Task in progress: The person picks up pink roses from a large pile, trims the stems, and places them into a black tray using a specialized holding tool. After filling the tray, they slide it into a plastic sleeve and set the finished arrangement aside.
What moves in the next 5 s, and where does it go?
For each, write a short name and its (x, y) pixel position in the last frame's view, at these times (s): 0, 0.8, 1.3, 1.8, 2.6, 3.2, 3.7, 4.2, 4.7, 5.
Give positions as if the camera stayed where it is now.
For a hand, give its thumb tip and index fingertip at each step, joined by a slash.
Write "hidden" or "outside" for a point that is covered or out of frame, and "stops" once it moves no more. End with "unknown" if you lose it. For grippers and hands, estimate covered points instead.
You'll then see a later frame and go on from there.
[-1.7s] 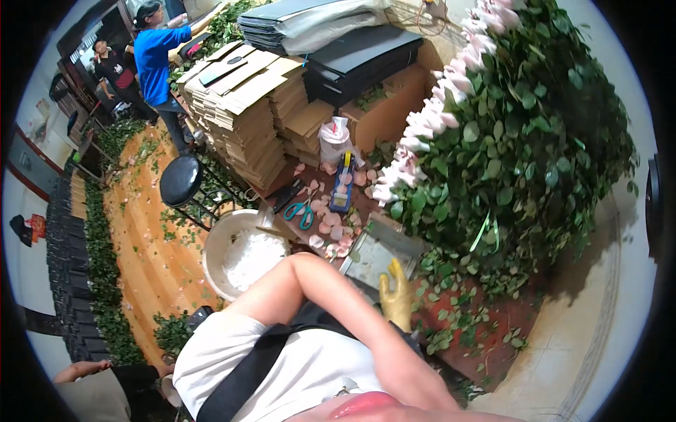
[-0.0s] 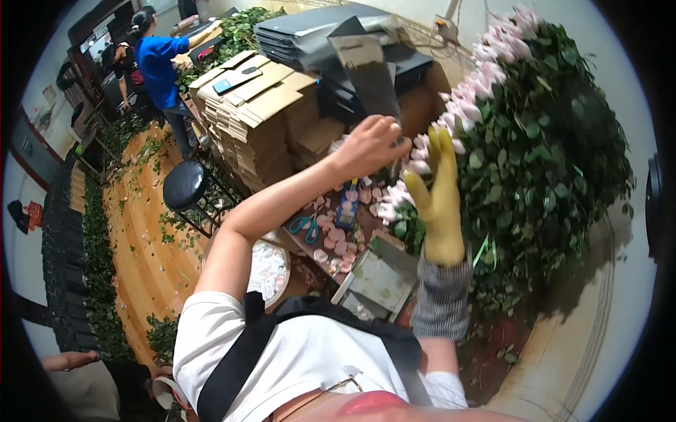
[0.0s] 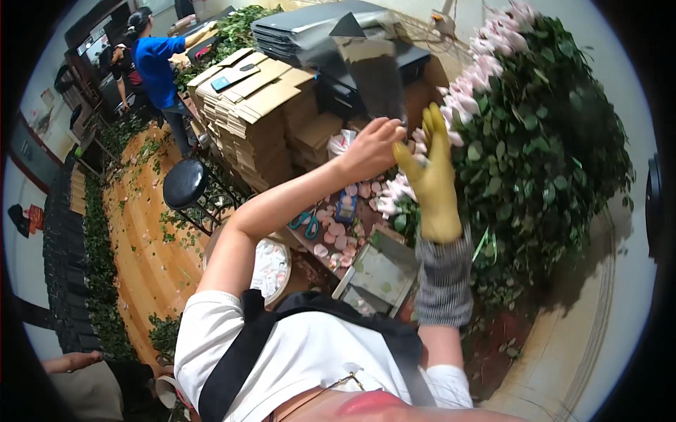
black corrugated wrapping sheet with clear film: (373, 72) (333, 204) (403, 273) (379, 278) (396, 279) (375, 274) (382, 276) (376, 273) (376, 286) (388, 285)
small brown cardboard piece: hidden hidden hidden hidden hidden hidden (332, 129) (318, 133) (356, 273) (369, 272)
left hand: (393, 153)/(407, 141) (359, 144)/(380, 123) (348, 227)/(352, 222) (376, 284)/(388, 275) (367, 293)/(386, 270) (334, 217)/(333, 213) (327, 150)/(324, 133) (318, 154)/(309, 136) (353, 266)/(353, 267) (366, 265)/(361, 262)
right hand: (407, 148)/(432, 120) (472, 265)/(463, 241) (440, 286)/(442, 273) (387, 277)/(392, 267) (367, 305)/(372, 290) (381, 301)/(389, 267) (386, 303)/(394, 269) (384, 300)/(390, 265) (386, 298)/(391, 267) (383, 285)/(388, 267)

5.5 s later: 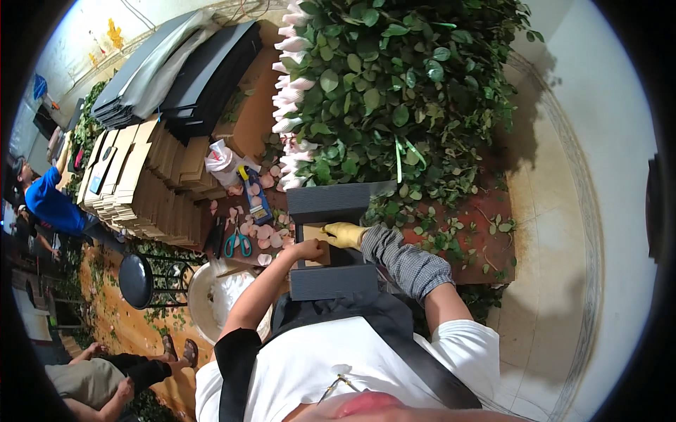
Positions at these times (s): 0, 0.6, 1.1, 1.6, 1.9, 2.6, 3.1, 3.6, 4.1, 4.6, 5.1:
black corrugated wrapping sheet with clear film: (339, 253) (339, 237) stops
leafy green stem: hidden hidden hidden hidden (432, 49) (432, 100) (507, 180) hidden hidden hidden hidden
left hand: (324, 252)/(320, 253) (320, 254)/(315, 255) (321, 253)/(317, 255) (316, 257)/(313, 253) (309, 259)/(307, 254) (317, 256)/(315, 252) (319, 240)/(320, 243) (317, 258)/(315, 259) (319, 257)/(318, 254) (323, 257)/(323, 254) (335, 247)/(333, 248)
right hand: (327, 243)/(322, 232) (337, 277)/(343, 269) (340, 276)/(342, 266) (343, 272)/(329, 247) (435, 51)/(445, 39) (483, 150)/(486, 136) (504, 234)/(504, 223) (473, 260)/(481, 257) (414, 104)/(421, 86) (404, 99)/(409, 82) (425, 130)/(425, 112)

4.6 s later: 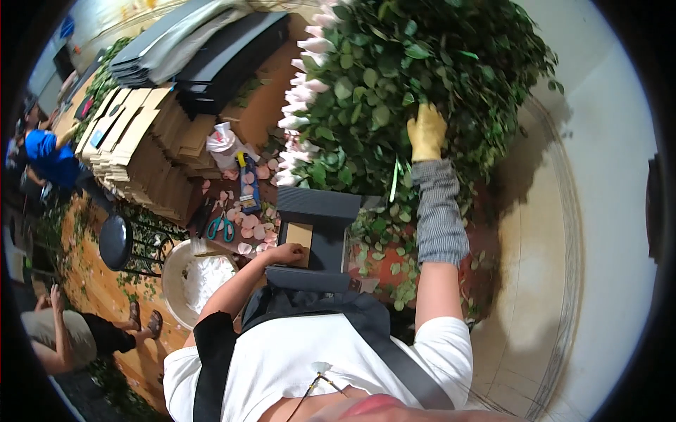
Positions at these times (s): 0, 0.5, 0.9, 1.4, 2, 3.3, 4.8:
small brown cardboard piece: (299, 242) (310, 233) (306, 235) (301, 244) (296, 244) (307, 237) (297, 244)
pink rose with netted bud: hidden (382, 127) (404, 171) (381, 182) hidden hidden hidden
left hand: (305, 256)/(305, 254) (318, 249)/(317, 250) (312, 254)/(313, 253) (303, 257)/(305, 253) (298, 256)/(299, 253) (309, 254)/(309, 253) (302, 258)/(304, 254)
right hand: (417, 120)/(425, 105) (430, 155)/(434, 137) (436, 191)/(440, 176) (423, 207)/(423, 190) (376, 223)/(380, 209) (441, 228)/(448, 213) (359, 132)/(356, 128)

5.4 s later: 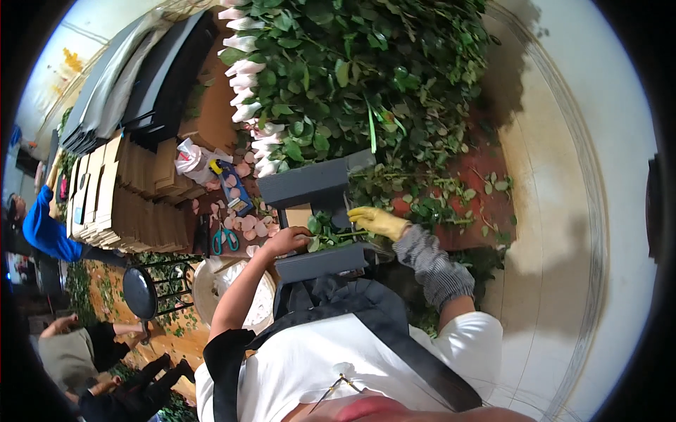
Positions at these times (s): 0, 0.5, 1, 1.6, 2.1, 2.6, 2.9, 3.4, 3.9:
pink rose with netted bud: (312, 72) (312, 72) (312, 63) (299, 112) (317, 150) (325, 178) (329, 202) (365, 176) (352, 214)
left hand: (309, 240)/(309, 234) (308, 237)/(306, 232) (304, 240)/(305, 232) (306, 235)/(303, 222) (270, 189)/(253, 160) (305, 209)/(299, 187) (321, 208)/(312, 183) (348, 202)/(332, 177) (301, 246)/(306, 228)
right hand: (359, 222)/(352, 215) (344, 58)/(343, 57) (331, 55)/(330, 46) (346, 102)/(337, 89) (361, 149)/(349, 129) (343, 161)/(340, 155) (505, 189)/(496, 178) (402, 174)/(412, 146) (414, 211)/(399, 205)

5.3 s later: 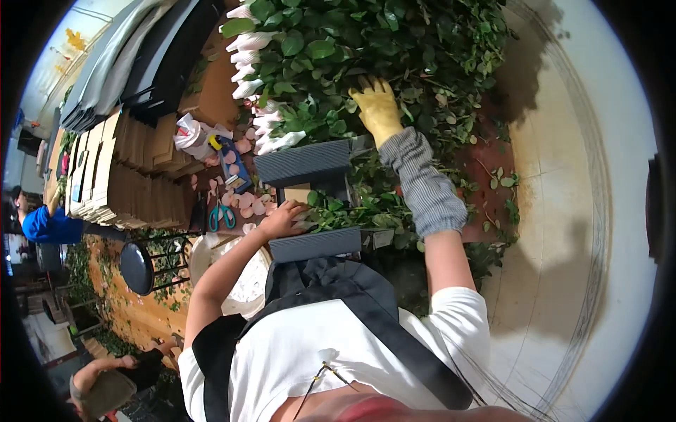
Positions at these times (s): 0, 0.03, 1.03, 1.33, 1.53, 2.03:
pink rose with netted bud: (343, 105) (343, 105) (360, 157) (378, 169) (376, 164) (339, 137)
left hand: (297, 234)/(302, 211) (297, 232)/(302, 209) (300, 186)/(296, 160) (335, 183)/(336, 156) (338, 182)/(338, 153) (288, 217)/(290, 207)
right hand: (344, 103)/(335, 90) (345, 99)/(336, 91) (404, 163)/(399, 155) (386, 183)/(376, 161) (390, 186)/(385, 160) (374, 136)/(371, 125)

